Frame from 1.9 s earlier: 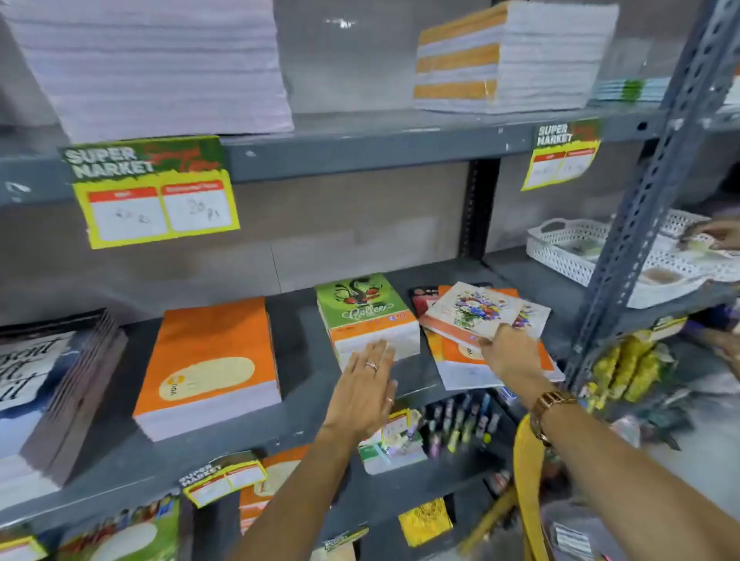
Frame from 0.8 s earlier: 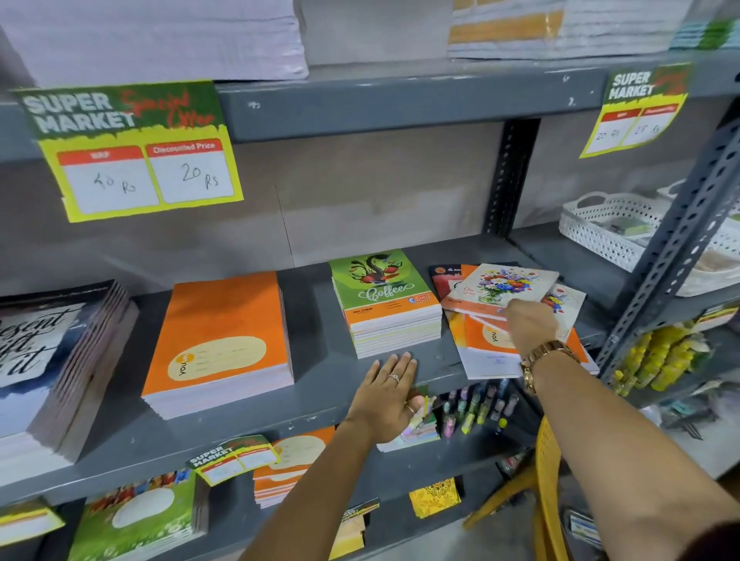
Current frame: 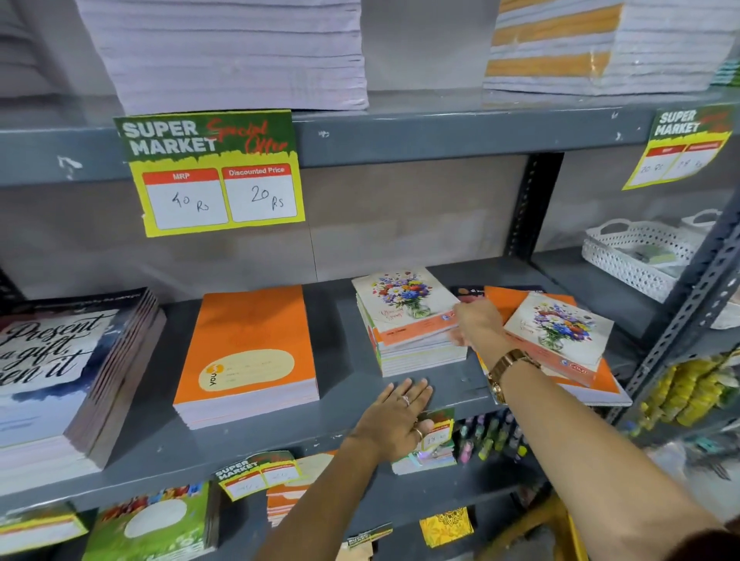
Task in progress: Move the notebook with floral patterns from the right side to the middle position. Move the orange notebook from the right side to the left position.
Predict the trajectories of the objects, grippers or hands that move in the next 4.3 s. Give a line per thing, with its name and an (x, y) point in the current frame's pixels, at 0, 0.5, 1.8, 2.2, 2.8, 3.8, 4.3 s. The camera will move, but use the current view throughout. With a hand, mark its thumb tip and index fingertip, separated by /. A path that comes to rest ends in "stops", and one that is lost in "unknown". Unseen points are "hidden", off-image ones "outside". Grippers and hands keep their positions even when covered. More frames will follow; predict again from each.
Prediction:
floral cover notebook: (557, 333) (560, 324) (482, 266) (411, 301) (410, 309) stops
orange notebook: (543, 345) (543, 345) (543, 345) (543, 345) (546, 331) (577, 309) (380, 282)
left hand: (429, 418)/(432, 380) (451, 414)/(447, 375) (431, 406)/(432, 373) (428, 413)/(429, 377) (487, 384)/(479, 353) (499, 327)/(507, 319) (314, 310)/(303, 291)
right hand: (456, 309)/(453, 314) (540, 337)/(570, 340) (520, 299)/(518, 288) (462, 313)/(469, 318) (567, 367)/(588, 379) (616, 345)/(613, 352) (427, 297)/(427, 296)

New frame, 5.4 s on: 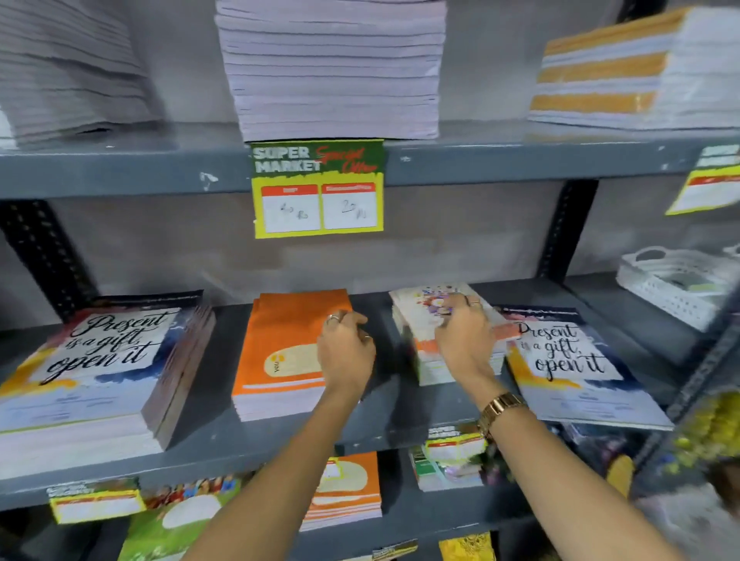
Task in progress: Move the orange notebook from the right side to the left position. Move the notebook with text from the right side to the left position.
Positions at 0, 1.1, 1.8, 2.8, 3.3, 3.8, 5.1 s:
notebook with 'Present is a gift' text: (567, 361) (594, 361) (483, 272) (65, 348) (64, 352) (75, 355) (93, 357)
left hand: (356, 334)/(360, 318) (536, 407)/(552, 399) (419, 329)/(434, 314) outside outside (28, 412)/(38, 377) outside/(35, 388)
right hand: (449, 325)/(451, 302) (655, 409)/(652, 417) (554, 325)/(551, 316) (130, 381)/(146, 377) (116, 386)/(131, 351) (90, 407)/(117, 365) (101, 418)/(119, 375)

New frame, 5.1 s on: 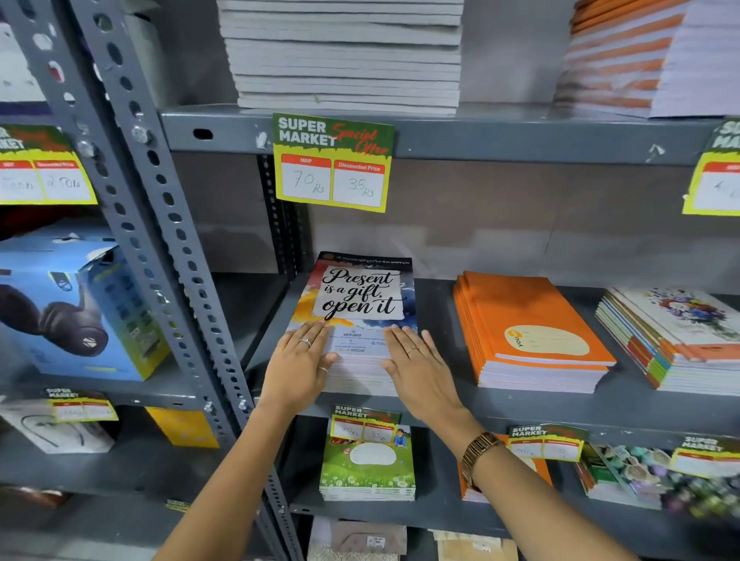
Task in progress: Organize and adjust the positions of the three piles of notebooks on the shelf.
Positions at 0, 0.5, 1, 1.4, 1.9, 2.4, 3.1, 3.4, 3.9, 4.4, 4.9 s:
left hand: (336, 350)/(326, 323) (425, 344)/(414, 313) (536, 357)/(517, 323) (534, 363)/(514, 324) (527, 364)/(503, 327) (526, 363)/(502, 328) (528, 362)/(502, 327) (558, 356)/(522, 320) (601, 359)/(564, 329) (559, 359)/(544, 333) (544, 364)/(531, 333)
right hand: (382, 358)/(388, 324) (528, 363)/(540, 331) (574, 367)/(579, 332) (566, 365)/(568, 331) (569, 367)/(561, 334) (570, 367)/(560, 335) (576, 362)/(568, 332) (649, 353)/(649, 325) (719, 378)/(715, 351) (610, 371)/(601, 339) (586, 371)/(582, 338)

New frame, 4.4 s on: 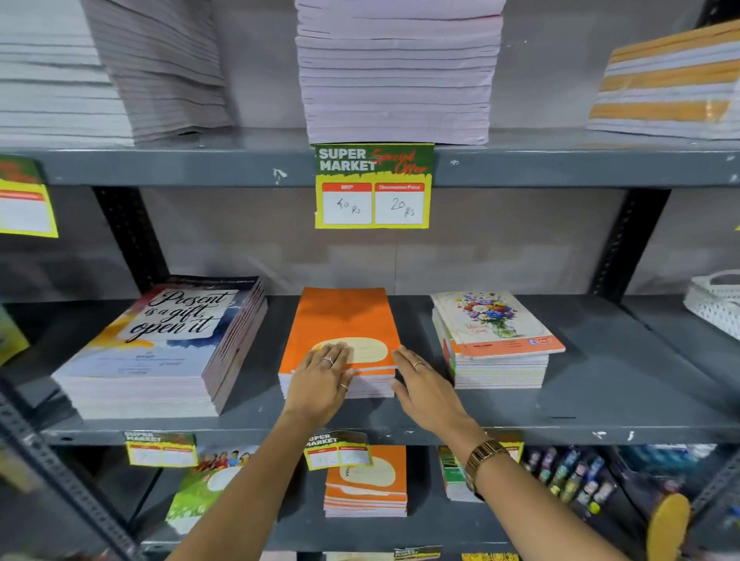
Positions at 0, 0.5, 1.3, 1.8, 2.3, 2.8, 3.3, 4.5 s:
left hand: (351, 366)/(349, 341) (338, 372)/(337, 342) (339, 374)/(326, 365) (338, 363)/(327, 374) (375, 362)/(369, 339) (469, 351)/(461, 318) (476, 350)/(468, 323) (445, 362)/(458, 321)
right hand: (391, 374)/(393, 344) (376, 375)/(382, 344) (381, 406)/(378, 372) (384, 412)/(379, 376) (465, 335)/(472, 330) (525, 353)/(539, 330) (522, 347)/(529, 325) (526, 350)/(528, 336)

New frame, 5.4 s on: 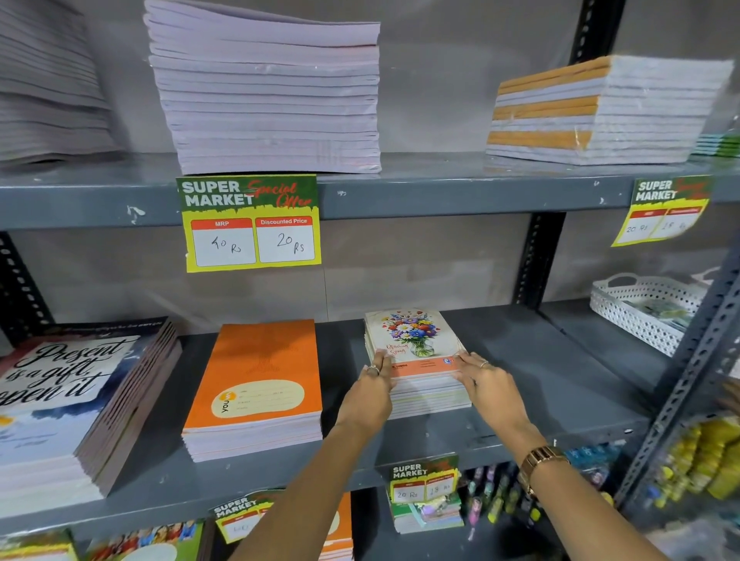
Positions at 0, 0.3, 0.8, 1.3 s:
floral cover notebook: (415, 341) (415, 341) (412, 342) (398, 361)
left hand: (377, 393)/(386, 348) (377, 393)/(386, 346) (366, 393)/(346, 349) (232, 355)/(188, 316)
right hand: (457, 372)/(455, 356) (457, 371)/(453, 355) (437, 381)/(442, 356) (337, 341)/(356, 292)

